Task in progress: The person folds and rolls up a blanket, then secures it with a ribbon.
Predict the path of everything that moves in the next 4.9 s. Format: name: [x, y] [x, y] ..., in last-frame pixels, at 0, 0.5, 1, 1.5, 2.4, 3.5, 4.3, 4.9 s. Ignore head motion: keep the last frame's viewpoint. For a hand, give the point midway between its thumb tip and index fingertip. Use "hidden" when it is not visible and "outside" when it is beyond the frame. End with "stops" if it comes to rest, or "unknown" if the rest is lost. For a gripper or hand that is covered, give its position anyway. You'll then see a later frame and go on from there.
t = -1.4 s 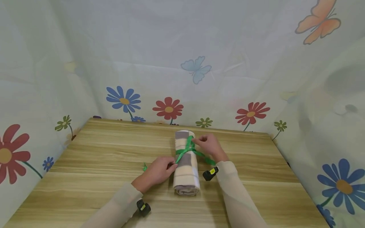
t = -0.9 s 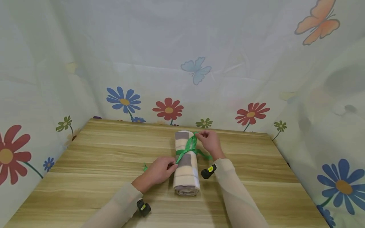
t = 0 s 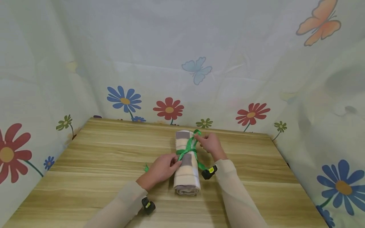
left hand: [176, 162] [178, 160] [178, 159] [180, 156] [178, 159] [176, 155] [176, 152] [167, 153]
right hand: [193, 140] [194, 139] [192, 148] [191, 149] [210, 128] [227, 167] [200, 154] [209, 156]

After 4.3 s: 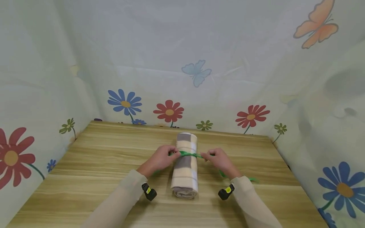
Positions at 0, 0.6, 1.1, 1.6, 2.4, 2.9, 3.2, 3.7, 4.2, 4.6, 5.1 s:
left hand: [176, 154] [167, 155] [167, 156] [173, 157] [180, 152] [182, 149] [182, 146] [183, 148] [180, 148] [181, 150] [182, 151]
right hand: [200, 156] [209, 158] [209, 158] [206, 160] [203, 162] [202, 162] [202, 162] [210, 162] [225, 161] [218, 142] [196, 125]

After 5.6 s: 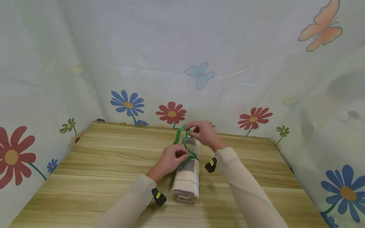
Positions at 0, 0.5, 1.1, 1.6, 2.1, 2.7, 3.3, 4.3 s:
left hand: [186, 154] [185, 154] [186, 151] [188, 150] [178, 139] [180, 137] [172, 141] [168, 160]
right hand: [184, 131] [188, 138] [189, 152] [185, 153] [188, 153] [191, 153] stops

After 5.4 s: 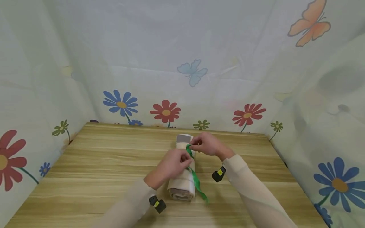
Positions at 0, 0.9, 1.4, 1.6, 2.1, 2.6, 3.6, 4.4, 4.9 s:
left hand: [189, 161] [185, 149] [183, 147] stops
right hand: [186, 148] [185, 147] [183, 164] [187, 168] [213, 173] [193, 161] [185, 151] [185, 153] [187, 153]

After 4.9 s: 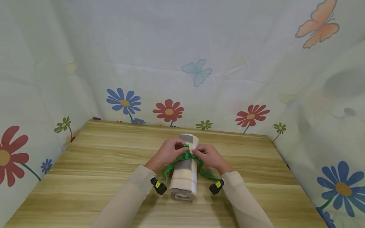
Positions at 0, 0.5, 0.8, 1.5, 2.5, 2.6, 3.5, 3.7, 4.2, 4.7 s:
left hand: [185, 148] [184, 148] [183, 149] [179, 151] [176, 150] [176, 149] [176, 148] [175, 147] [169, 152] [167, 155]
right hand: [190, 153] [187, 155] [187, 155] [192, 147] [200, 142] [199, 143] [203, 150] [203, 151] [207, 156] [208, 157]

